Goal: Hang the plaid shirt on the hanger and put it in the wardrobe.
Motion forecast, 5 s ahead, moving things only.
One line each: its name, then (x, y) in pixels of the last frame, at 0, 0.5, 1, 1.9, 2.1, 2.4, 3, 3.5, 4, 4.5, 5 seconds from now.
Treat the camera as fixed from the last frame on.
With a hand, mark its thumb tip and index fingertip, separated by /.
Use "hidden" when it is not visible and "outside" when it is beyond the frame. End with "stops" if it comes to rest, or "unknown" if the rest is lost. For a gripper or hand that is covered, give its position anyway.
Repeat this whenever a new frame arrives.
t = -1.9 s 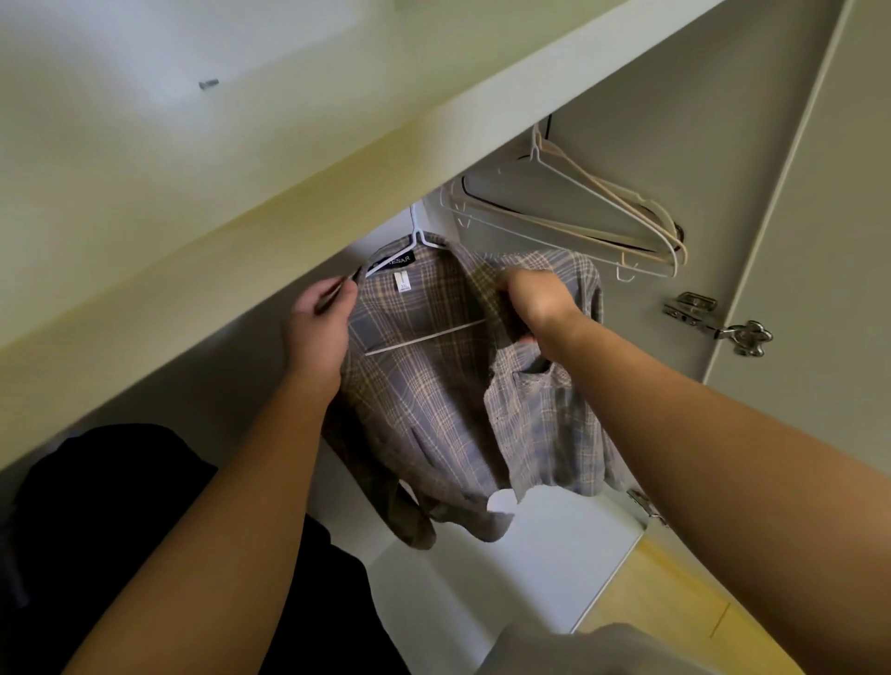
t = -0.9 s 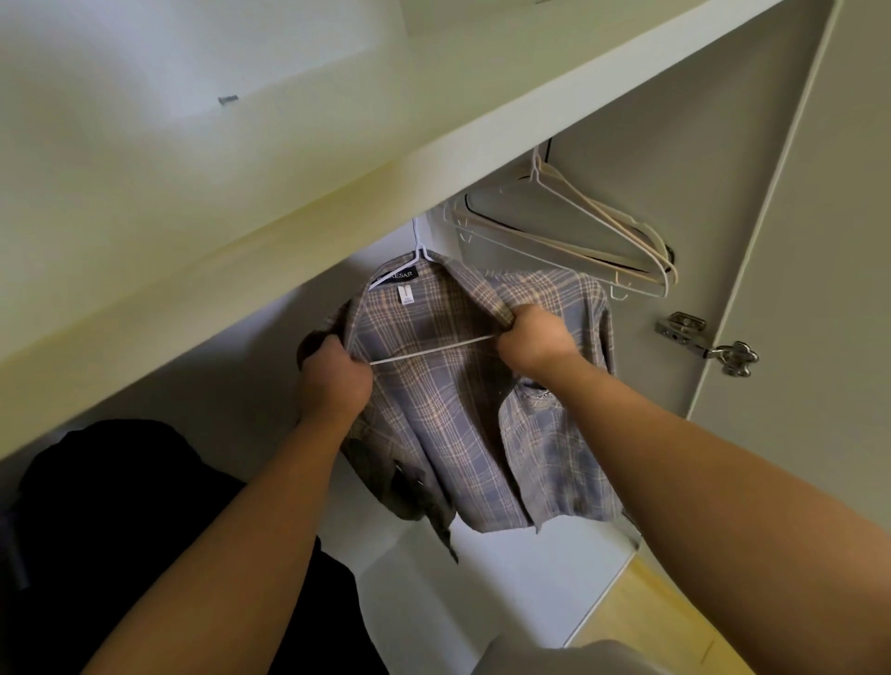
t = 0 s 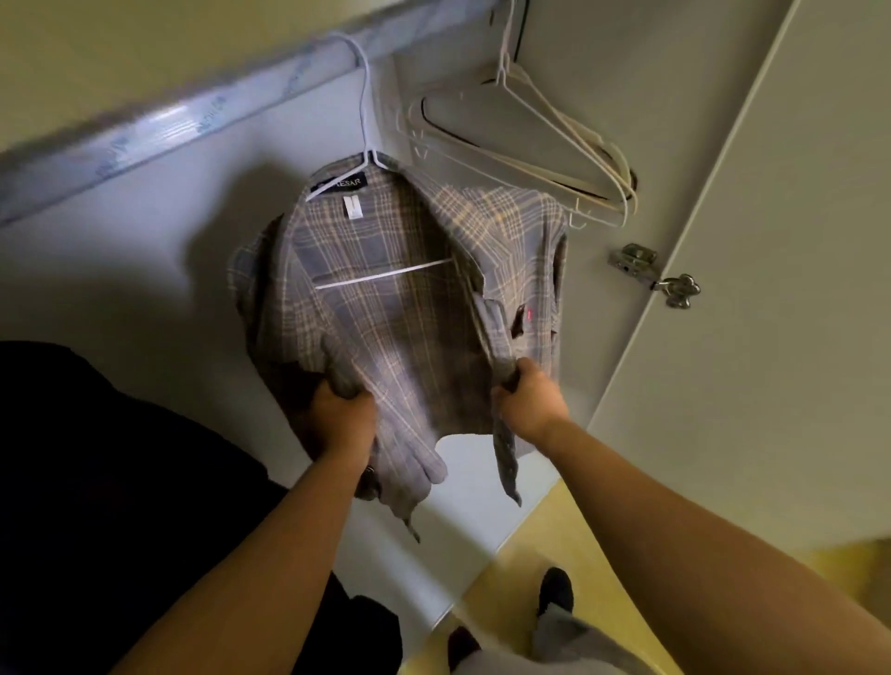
grey plaid shirt: (406, 313) (417, 318) (431, 318) (435, 313) (430, 313) (423, 316) (426, 318) (431, 319) (426, 324) (430, 325) (434, 326)
left hand: (368, 393)/(350, 380) (393, 479)/(376, 476) (414, 469)/(395, 466) (479, 389)/(474, 382) (464, 401)/(473, 387) (450, 402)/(455, 393) (453, 420)/(470, 401) (465, 422)/(484, 415) (477, 437)/(482, 428) (476, 439)/(483, 437) (473, 428)/(482, 426)
right hand: (499, 388)/(503, 376) (523, 445)/(524, 444) (533, 457)/(525, 415) (505, 401)/(524, 417) (500, 405)/(519, 419) (490, 414)/(507, 430) (501, 419)/(519, 446) (506, 428)/(508, 449) (508, 440)/(510, 459) (516, 447)/(493, 449) (487, 441)/(489, 439)

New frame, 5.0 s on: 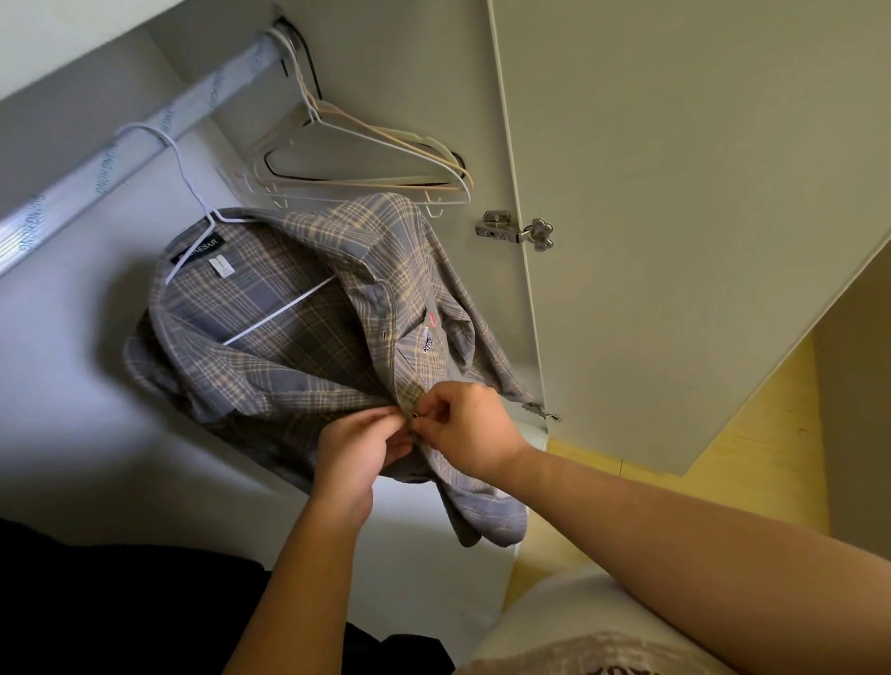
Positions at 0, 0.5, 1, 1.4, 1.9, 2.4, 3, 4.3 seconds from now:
grey plaid shirt: (329, 341) (326, 342) (321, 344) (327, 348) (326, 353) (315, 356) (321, 344) (306, 359)
left hand: (401, 416)/(410, 410) (399, 415)/(396, 408) (400, 417)/(397, 417) (416, 421)/(410, 419) (408, 430)/(403, 427) (399, 428)/(395, 437) (299, 373)/(297, 375) (277, 354)/(260, 340)
right hand: (418, 421)/(418, 419) (413, 423)/(418, 416) (417, 421)/(420, 426) (429, 429)/(424, 434) (430, 425)/(426, 431) (366, 365)/(375, 380) (377, 386)/(374, 370) (310, 340)/(316, 343)

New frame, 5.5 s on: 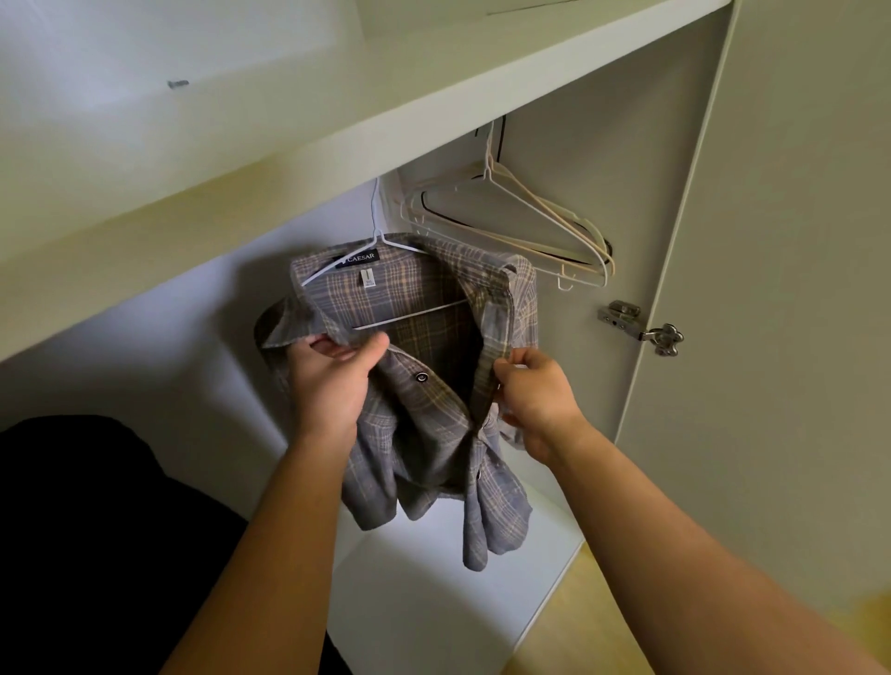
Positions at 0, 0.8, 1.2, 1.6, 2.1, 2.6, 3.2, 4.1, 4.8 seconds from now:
grey plaid shirt: (415, 376) (426, 383) (425, 386) (421, 390) (424, 390) (425, 394) (428, 385) (445, 393) (444, 392)
left hand: (389, 335)/(359, 331) (465, 444)/(477, 441) (459, 450)/(460, 447) (455, 457)/(462, 460) (456, 462)/(459, 459) (467, 483)/(465, 487) (366, 388)/(365, 396) (362, 339)/(360, 350) (358, 332)/(346, 336)
right hand: (497, 366)/(501, 367) (497, 435)/(489, 428) (471, 449)/(474, 446) (474, 449)/(476, 459) (477, 468)/(481, 466) (492, 431)/(488, 420) (473, 366)/(476, 372) (477, 392)/(461, 380) (470, 373)/(468, 381)

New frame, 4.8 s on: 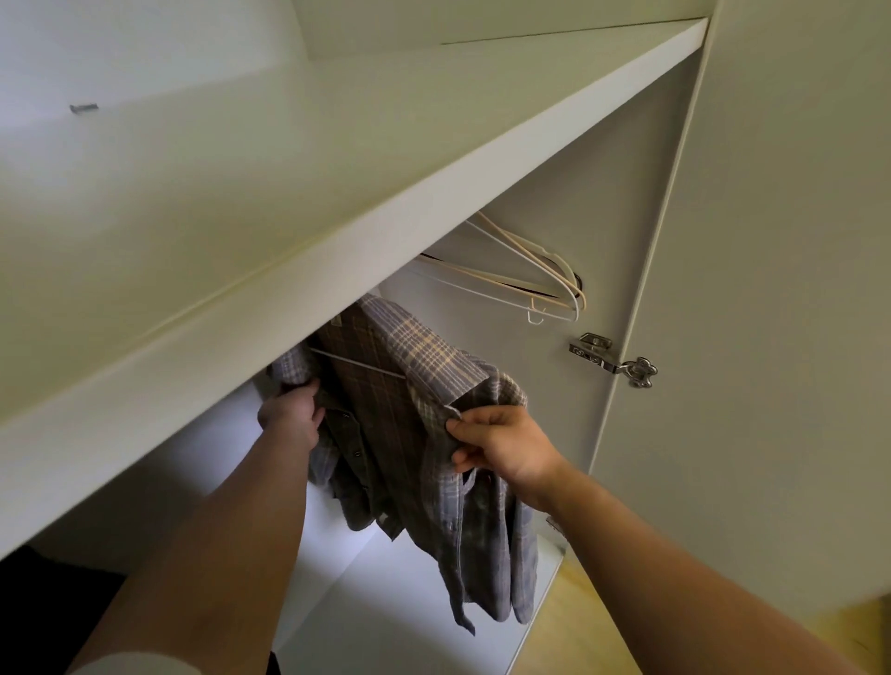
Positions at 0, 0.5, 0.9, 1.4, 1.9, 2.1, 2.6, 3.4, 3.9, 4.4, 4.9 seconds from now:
grey plaid shirt: (418, 445) (413, 432) (409, 472) (409, 488) (421, 492) (423, 492) (408, 493) (408, 480) (419, 469) (416, 475) (407, 478)
left hand: (316, 380)/(302, 384) (333, 462)/(330, 483) (343, 459)/(341, 465) (359, 459)/(346, 457) (355, 484)/(341, 452) (345, 480)/(337, 445) (339, 475)/(331, 440) (398, 522)/(369, 493) (387, 497)/(414, 478) (385, 505)/(401, 483) (392, 496)/(394, 479)
right hand: (448, 430)/(446, 439) (457, 475)/(455, 463) (452, 450)/(455, 440) (458, 441)/(444, 457) (446, 490)/(461, 484) (446, 504)/(438, 464) (449, 518)/(445, 464) (431, 529)/(450, 536) (406, 528)/(437, 524) (419, 507)/(453, 524) (448, 492)/(467, 519)

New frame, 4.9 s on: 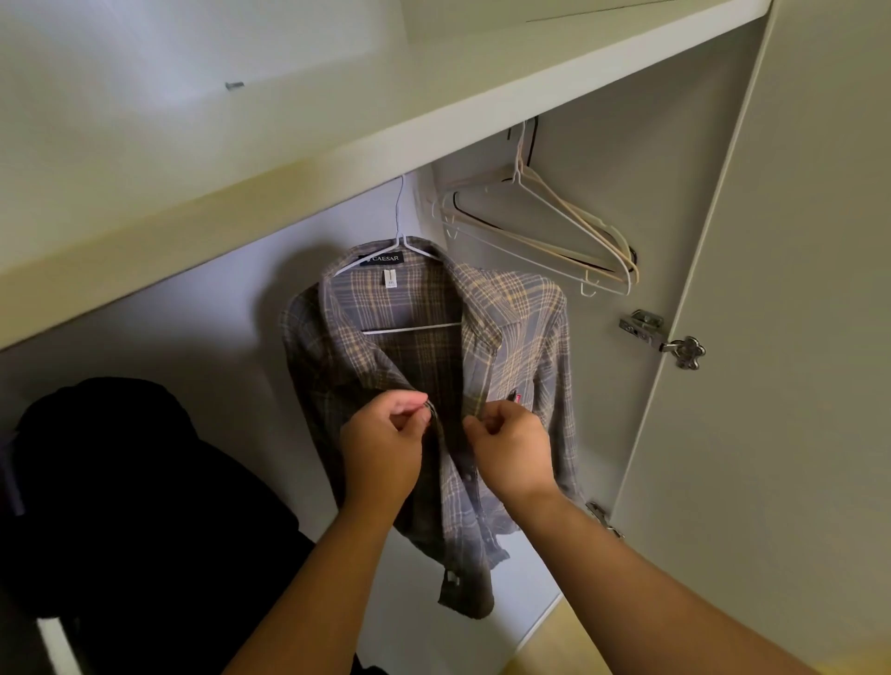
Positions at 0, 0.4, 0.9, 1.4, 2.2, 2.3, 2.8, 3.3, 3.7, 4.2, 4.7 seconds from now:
left hand: (424, 408)/(428, 395) (433, 416)/(439, 400) (420, 415)/(429, 396) (418, 408)/(410, 409) (419, 404)/(417, 390) (415, 403)/(414, 390) (414, 412)/(399, 408) (411, 421)/(392, 419) (374, 367)/(374, 370) (371, 323)/(364, 317) (406, 330)/(394, 317)
right hand: (473, 417)/(484, 437) (453, 422)/(468, 445) (434, 436)/(446, 451) (446, 430)/(435, 440) (418, 417)/(425, 420) (419, 418)/(426, 419) (428, 424)/(423, 434) (429, 394)/(447, 394) (450, 362)/(461, 356) (426, 330)/(432, 336) (409, 338)/(422, 333)

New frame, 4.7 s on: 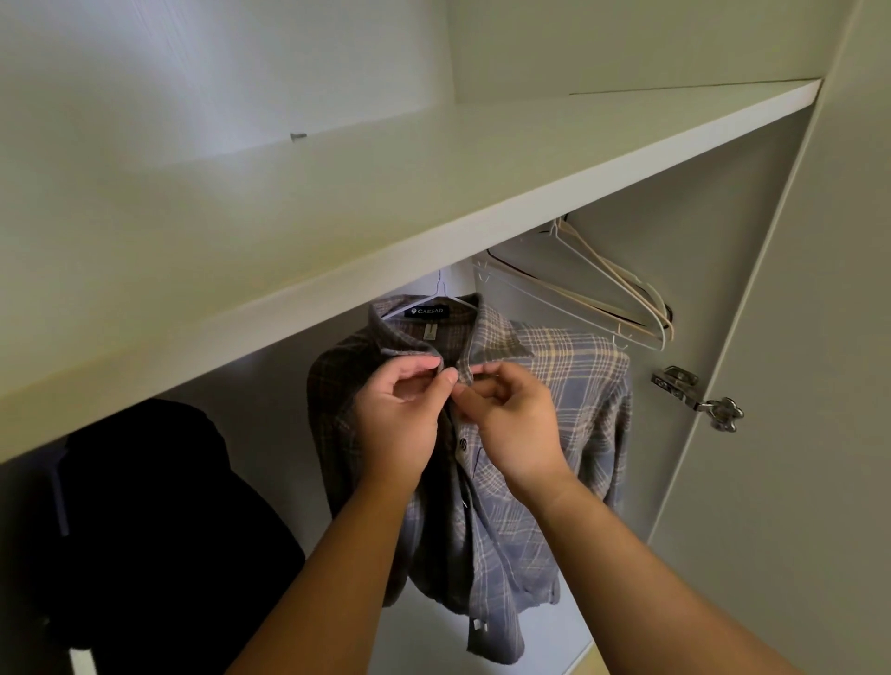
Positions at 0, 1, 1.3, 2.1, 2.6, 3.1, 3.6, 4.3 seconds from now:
left hand: (450, 375)/(440, 362) (437, 385)/(425, 373) (438, 388)/(420, 390) (415, 381)/(414, 381) (413, 393)/(420, 380) (418, 389)/(425, 380) (420, 388)/(433, 387) (432, 402)/(436, 389)
right hand: (453, 383)/(466, 379) (458, 400)/(458, 391) (453, 405)/(449, 398) (438, 385)/(436, 396) (436, 386)/(437, 396) (443, 389)/(434, 394) (435, 403)/(435, 398) (432, 399)/(438, 396)

